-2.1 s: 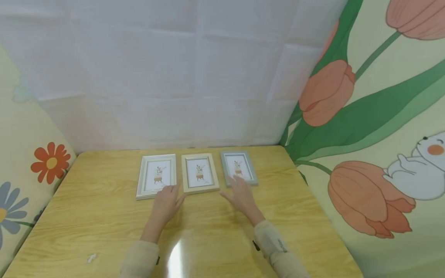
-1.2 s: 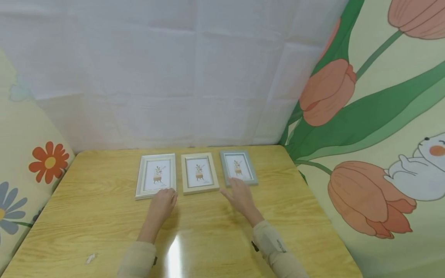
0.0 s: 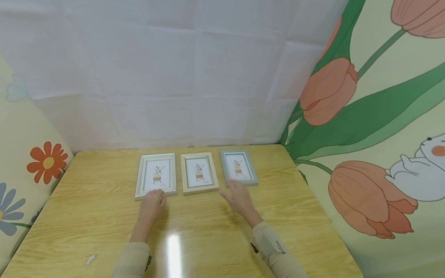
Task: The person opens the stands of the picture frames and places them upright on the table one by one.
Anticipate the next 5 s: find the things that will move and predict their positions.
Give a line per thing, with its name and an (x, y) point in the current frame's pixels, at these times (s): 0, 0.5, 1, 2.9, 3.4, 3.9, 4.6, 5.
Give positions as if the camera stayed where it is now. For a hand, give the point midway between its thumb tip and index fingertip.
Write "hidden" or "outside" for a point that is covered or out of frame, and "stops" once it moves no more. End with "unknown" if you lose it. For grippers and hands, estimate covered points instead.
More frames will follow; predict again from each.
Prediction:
left hand: (163, 197) (157, 198) (154, 197) (144, 193) (140, 192) stops
right hand: (225, 188) (221, 189) (212, 187) (175, 191) (169, 192) stops

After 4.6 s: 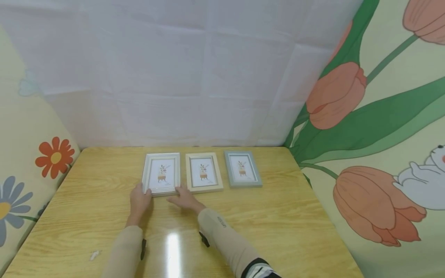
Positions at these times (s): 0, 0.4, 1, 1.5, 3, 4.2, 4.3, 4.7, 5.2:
silver-white picture frame: (161, 173) (162, 173) (161, 174) (160, 175) (169, 171) (191, 174) (192, 175) (197, 177) (203, 180)
left hand: (143, 188) (143, 188) (139, 188) (138, 187) (145, 184) (169, 188) (171, 188) (178, 191) (184, 192)
right hand: (170, 194) (172, 194) (171, 194) (172, 191) (188, 180) (209, 180) (210, 180) (216, 181) (222, 183)

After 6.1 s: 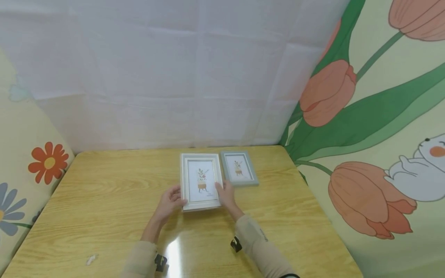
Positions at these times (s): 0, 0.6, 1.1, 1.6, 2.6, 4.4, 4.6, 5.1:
silver-white picture frame: (202, 181) (204, 182) (205, 183) (204, 184) (209, 180) (215, 180) stops
left hand: (186, 195) (189, 193) (189, 189) (188, 185) (190, 187) (214, 192) stops
right hand: (219, 184) (219, 184) (220, 187) (217, 190) (214, 192) (213, 200) stops

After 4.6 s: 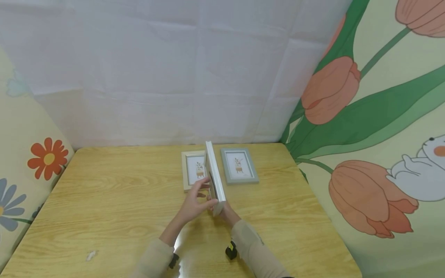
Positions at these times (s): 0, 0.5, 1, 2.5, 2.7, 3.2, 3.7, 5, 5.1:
silver-white picture frame: (216, 178) (215, 178) (216, 178) (219, 179) (219, 179) (218, 178) (217, 179) (206, 183) (206, 183)
left hand: (214, 190) (213, 191) (208, 191) (195, 193) (195, 193) (194, 191) (193, 189) stops
right hand: (213, 197) (213, 194) (215, 197) (213, 189) (215, 188) (217, 191) (219, 189) (218, 186) (219, 186)

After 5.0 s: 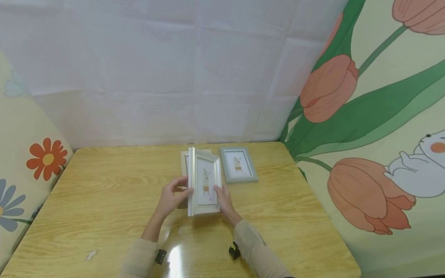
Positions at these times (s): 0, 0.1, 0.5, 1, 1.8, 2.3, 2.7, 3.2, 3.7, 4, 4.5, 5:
silver-white picture frame: (205, 182) (205, 182) (206, 182) (205, 183) (202, 184) (199, 185) (199, 185) (198, 183) (195, 179) (190, 176) (181, 173) (175, 169)
left hand: (192, 185) (191, 185) (190, 185) (188, 185) (186, 187) (182, 187) (182, 188) (180, 187) (175, 183) (170, 181) (162, 178) (156, 174)

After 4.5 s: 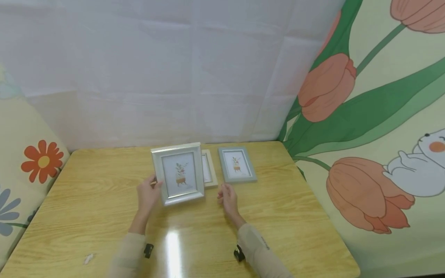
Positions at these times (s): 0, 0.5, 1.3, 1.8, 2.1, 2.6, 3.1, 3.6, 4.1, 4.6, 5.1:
silver-white picture frame: (179, 174) (173, 170) (163, 169) (158, 167) (155, 167) (154, 166) stops
left hand: (160, 179) (154, 176) (142, 173) (135, 169) (132, 169) (131, 168) (132, 166) (129, 166) stops

